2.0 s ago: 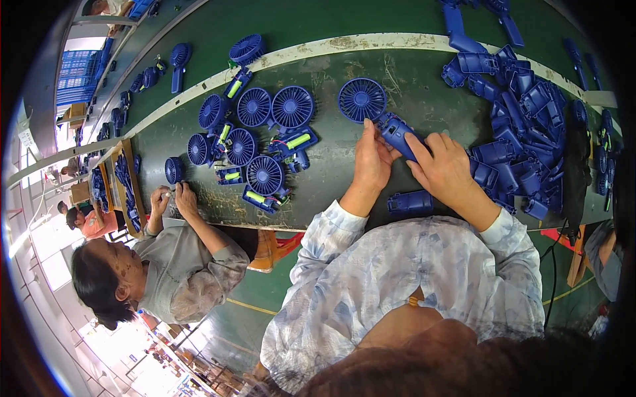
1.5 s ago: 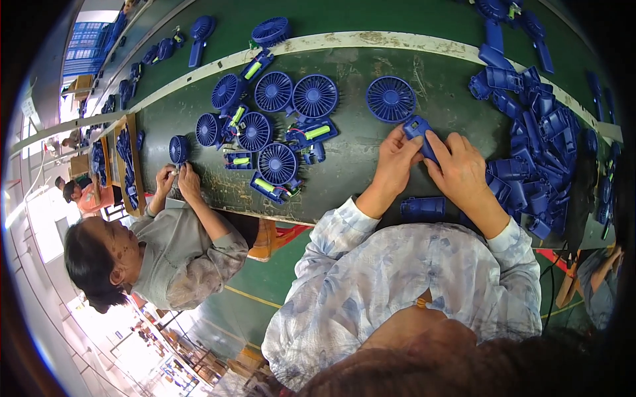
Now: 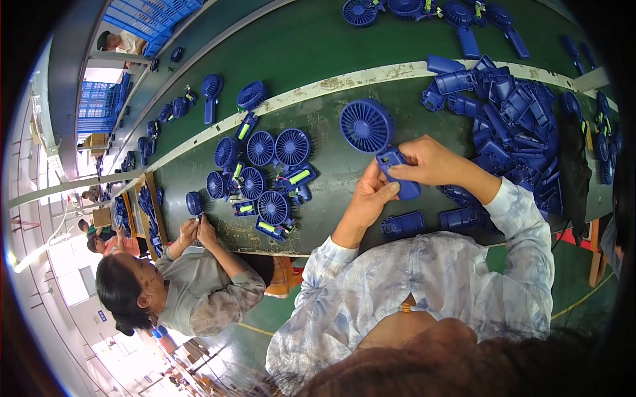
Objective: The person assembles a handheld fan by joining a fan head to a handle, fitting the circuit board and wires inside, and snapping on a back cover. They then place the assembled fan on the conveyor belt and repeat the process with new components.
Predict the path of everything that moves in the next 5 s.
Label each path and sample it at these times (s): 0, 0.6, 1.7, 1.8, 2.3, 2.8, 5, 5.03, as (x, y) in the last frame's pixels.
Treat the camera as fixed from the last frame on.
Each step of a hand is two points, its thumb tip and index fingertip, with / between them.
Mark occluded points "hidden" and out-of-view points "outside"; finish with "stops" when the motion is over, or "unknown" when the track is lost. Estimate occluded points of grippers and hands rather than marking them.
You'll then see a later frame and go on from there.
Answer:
blue handheld fan: (380, 146) (385, 143) (364, 123) (360, 120) (354, 26) (363, 22) hidden hidden
blue handheld fan: (362, 11) (362, 11) (362, 11) (362, 11) (362, 11) (362, 11) (395, 132) (389, 131)
left hand: (397, 181)/(393, 153) (403, 184)/(385, 146) (387, 162)/(369, 132) (380, 158)/(365, 132) (480, 217)/(514, 193) (503, 214)/(528, 200) (406, 190)/(393, 164) (407, 190)/(391, 162)
right hand: (394, 175)/(402, 168) (397, 171)/(400, 163) (384, 173)/(374, 160) (380, 164)/(373, 155) (363, 48)/(373, 39) (365, 31)/(377, 19) (438, 161)/(416, 82) (425, 150)/(399, 71)

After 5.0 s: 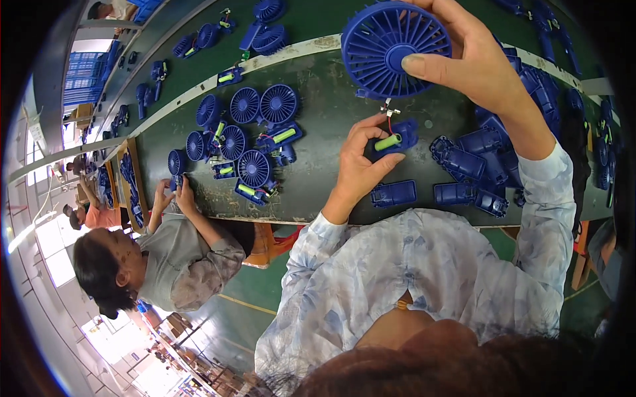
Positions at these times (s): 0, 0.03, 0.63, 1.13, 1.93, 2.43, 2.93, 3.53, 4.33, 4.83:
blue handheld fan: (396, 69) (390, 70) (392, 126) (394, 108) (384, 111) (364, 116) (377, 117) stops
left hand: (398, 156)/(385, 127) (399, 156)/(383, 125) (366, 115)/(398, 114) (395, 140)/(398, 136) (385, 132)/(393, 136) (364, 122)/(378, 122) (382, 127)/(391, 124) (384, 128)/(389, 126) stops
right hand: (446, 106)/(425, 11) (431, 93)/(404, 4) (402, 134)/(383, 84) (404, 99)/(391, 65) (390, 102)/(378, 74) (399, 128)/(394, 111) (390, 127)/(379, 118) (396, 131)/(387, 121) (402, 123)/(394, 117) (406, 134)/(398, 128)

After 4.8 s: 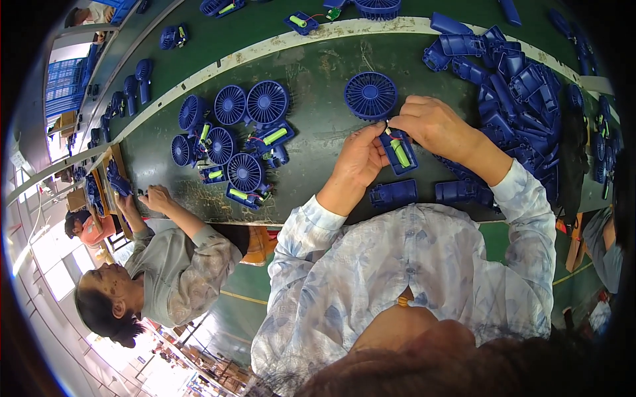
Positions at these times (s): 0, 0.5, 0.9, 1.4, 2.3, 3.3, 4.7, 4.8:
blue fan head with wired open handle: (378, 7) (378, 7) (378, 7) (378, 7) (381, 8) (321, 93) stops
blue fan head with wired open handle: (209, 5) (209, 5) (209, 5) (209, 5) (209, 5) outside (242, 132) (242, 132)
left hand: (379, 122)/(391, 126) (377, 126)/(385, 129) (377, 128)/(386, 132) (386, 130)/(393, 131) (388, 134)/(395, 132) (393, 138)/(400, 135) (389, 130)/(399, 127) (390, 127)/(400, 126)
right hand: (409, 132)/(401, 126) (405, 141)/(402, 137) (400, 150)/(401, 147) (404, 136)/(402, 130) (385, 32)/outside outside (403, 107)/(401, 102) (418, 124)/(419, 121)

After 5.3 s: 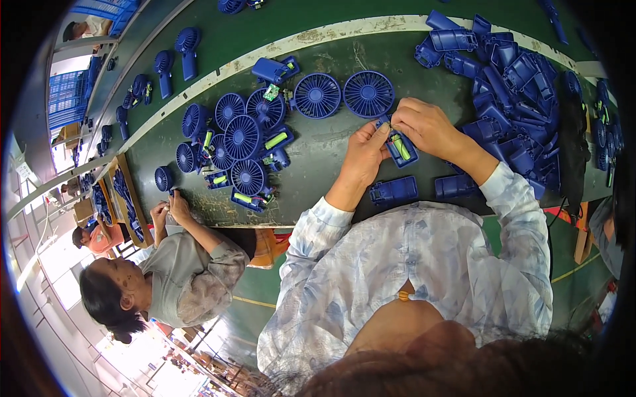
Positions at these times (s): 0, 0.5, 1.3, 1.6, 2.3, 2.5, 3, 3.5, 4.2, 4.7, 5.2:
blue handheld fan: (381, 115) (382, 115) (381, 113) (377, 112) (377, 107) (377, 106) (376, 104) (379, 105) (378, 106) (383, 111) (394, 105)
blue handle back cover: hidden hidden (428, 88) (416, 92) (420, 83) (405, 130) (405, 129) (407, 130) (404, 129) (408, 140) (405, 142)
left hand: (385, 124)/(394, 124) (386, 125)/(394, 123) (385, 122)/(395, 121) (383, 124)/(392, 121) (371, 114)/(395, 114) (361, 111)/(396, 111) (392, 125)/(401, 112) (407, 126)/(408, 116) (403, 124)/(406, 117) (403, 130)/(405, 123) (398, 136)/(398, 112)
right hand: (398, 126)/(400, 123) (419, 80)/(420, 78) (426, 79)/(410, 62) (428, 82)/(427, 54) (431, 103)/(428, 73) (419, 151)/(412, 115) (416, 150)/(412, 117) (416, 152)/(414, 121) (415, 152)/(411, 120) (415, 137)/(424, 116) (400, 136)/(409, 130)

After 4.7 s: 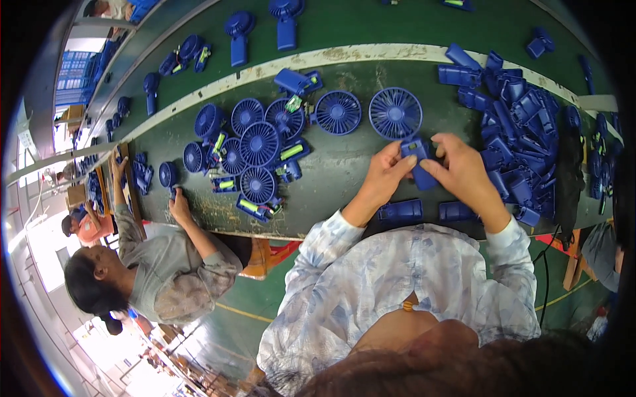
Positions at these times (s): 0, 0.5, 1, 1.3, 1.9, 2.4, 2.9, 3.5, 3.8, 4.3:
blue handheld fan: (405, 134) (418, 130) (424, 125) (428, 113) (391, 13) outside outside stops
blue fan head with wired open handle: hidden hidden outside outside outside outside outside hidden hidden (469, 102)
blue handle back cover: (420, 164) (424, 166) (425, 161) (432, 147) (418, 30) outside (490, 30) stops
left hand: (414, 155)/(416, 148) (411, 160)/(412, 137) (419, 172)/(402, 131) (411, 152)/(419, 128) (404, 114)/(380, 87) (415, 154)/(418, 142) (417, 152)/(419, 142) (410, 142)/(403, 117) (411, 128)/(355, 90) (401, 185)/(404, 162)
right hand: (426, 162)/(436, 143) (414, 160)/(421, 155) (417, 157)/(413, 150) (420, 128)/(408, 135) (392, 62)/(385, 56) (376, 11)/(379, 6) outside outside (473, 61)/outside (460, 95)/(458, 43)

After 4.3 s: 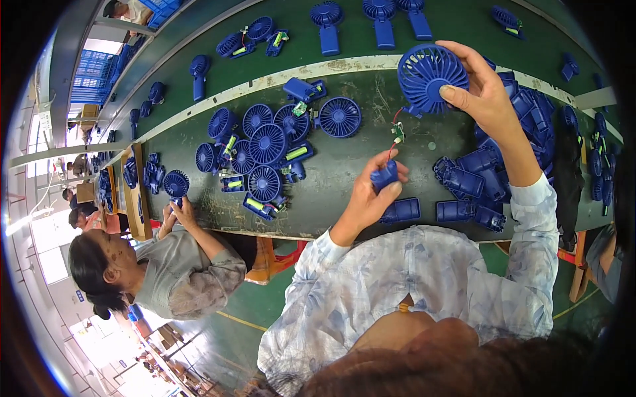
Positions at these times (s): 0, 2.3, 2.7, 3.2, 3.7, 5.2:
blue fan head with wired open handle: (430, 81) (400, 126) (402, 127) (405, 141) (407, 136) (387, 136)
left hand: (396, 182)/(399, 161) (402, 153)/(407, 162) (405, 160)/(400, 154) (385, 160)/(398, 153) (389, 160)/(399, 158) (390, 148)/(402, 152)
right hand: (441, 90)/(439, 46) (408, 126)/(402, 101) (409, 133)/(399, 108) (431, 155)/(401, 115) (414, 131)/(404, 99) (423, 158)/(414, 139)

